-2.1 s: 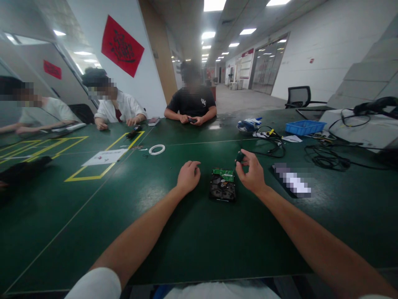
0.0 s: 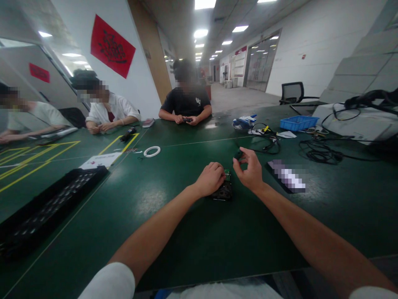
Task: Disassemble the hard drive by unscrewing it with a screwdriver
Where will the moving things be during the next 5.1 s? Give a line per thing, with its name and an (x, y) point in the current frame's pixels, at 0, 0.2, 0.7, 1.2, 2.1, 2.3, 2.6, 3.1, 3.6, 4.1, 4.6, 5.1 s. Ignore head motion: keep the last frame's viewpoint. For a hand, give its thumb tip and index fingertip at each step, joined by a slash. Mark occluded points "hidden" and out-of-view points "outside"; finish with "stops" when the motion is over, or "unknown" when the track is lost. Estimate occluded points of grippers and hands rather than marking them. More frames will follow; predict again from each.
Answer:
green circuit board: (227, 174) (227, 174) (227, 174) (227, 174) (217, 174) (216, 175) (213, 177) stops
small dark green screwdriver: (238, 154) (239, 154) (239, 153) (239, 153) (235, 156) (234, 158) stops
left hand: (225, 177)/(225, 175) (226, 177)/(225, 176) (227, 178)/(226, 177) (218, 168)/(218, 164) (215, 173)/(207, 174) (216, 175)/(207, 176) (210, 169)/(206, 175) (209, 174)/(208, 175) stops
right hand: (235, 160)/(241, 148) (236, 160)/(241, 147) (236, 160)/(242, 147) (236, 160)/(242, 147) (232, 162)/(238, 150) (231, 164)/(237, 150) (229, 165)/(235, 152) (228, 165)/(234, 152) (229, 164)/(233, 152) (229, 166)/(232, 154) (229, 164)/(232, 151) (229, 164)/(233, 151)

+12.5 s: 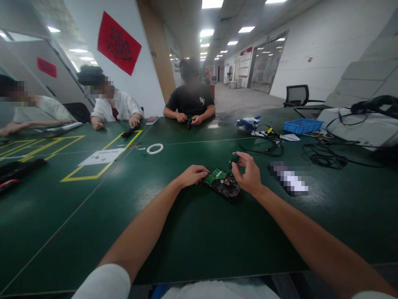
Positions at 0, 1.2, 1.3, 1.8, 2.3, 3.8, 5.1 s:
black hard drive: (223, 185) (223, 184) (223, 185) (223, 186) (224, 185) (219, 181) (155, 165)
green circuit board: (216, 175) (217, 174) (217, 175) (218, 175) (218, 174) (215, 173) (155, 159)
left hand: (208, 173)/(210, 174) (209, 173)/(209, 174) (209, 173)/(209, 175) (211, 174)/(210, 175) (212, 176)/(210, 175) (198, 162)/(199, 165) (144, 151)/(156, 154)
right hand: (234, 164)/(238, 151) (234, 165)/(237, 152) (233, 164)/(238, 152) (232, 165)/(237, 152) (232, 164)/(237, 152) (220, 193)/(225, 171) (230, 161)/(232, 161)

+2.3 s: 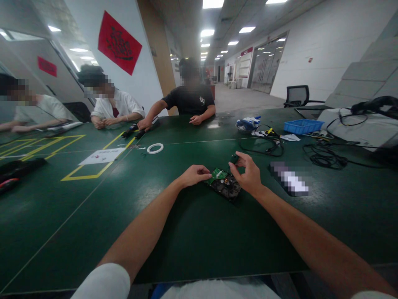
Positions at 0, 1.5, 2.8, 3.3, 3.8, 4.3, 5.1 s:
black hard drive: (224, 185) (219, 181) (155, 165) (169, 170) (184, 176) (200, 182) (222, 187)
green circuit board: (218, 174) (215, 174) (155, 159) stops
small dark green screwdriver: (234, 159) hidden (239, 164) (241, 163) (241, 162) (236, 168) (238, 168)
left hand: (211, 176)/(210, 175) (198, 162)/(199, 166) (144, 152)/(156, 154) unknown
right hand: (232, 165)/(237, 152) (220, 194)/(225, 171) (230, 162)/(232, 161) (232, 162)/(233, 161) (233, 163)/(234, 161) (230, 169)/(231, 168) (234, 167)/(238, 164)

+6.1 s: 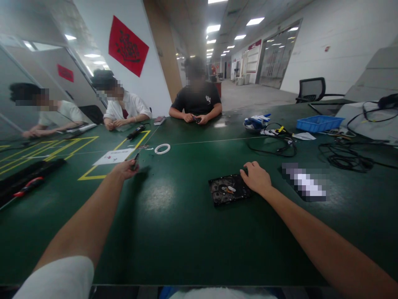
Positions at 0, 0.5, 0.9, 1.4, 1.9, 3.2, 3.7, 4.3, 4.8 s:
green circuit board: (136, 159) (125, 157) (131, 159) (141, 160) (152, 161) hidden hidden hidden (182, 159)
left hand: (136, 158)/(137, 158) (136, 160)/(135, 160) (133, 167)/(130, 165) (137, 164)/(136, 162) (148, 163)/(149, 162) (161, 168)/(162, 165) (183, 164)/(186, 161) (204, 166)/(207, 160) (178, 159)/(178, 152)
right hand: (242, 169)/(245, 168) (243, 170)/(245, 168) (244, 170)/(245, 169) (243, 170)/(245, 169) (243, 170)/(245, 168) (243, 170)/(245, 168) (243, 171)/(245, 168) (242, 172)/(241, 167) (247, 201)/(233, 172)

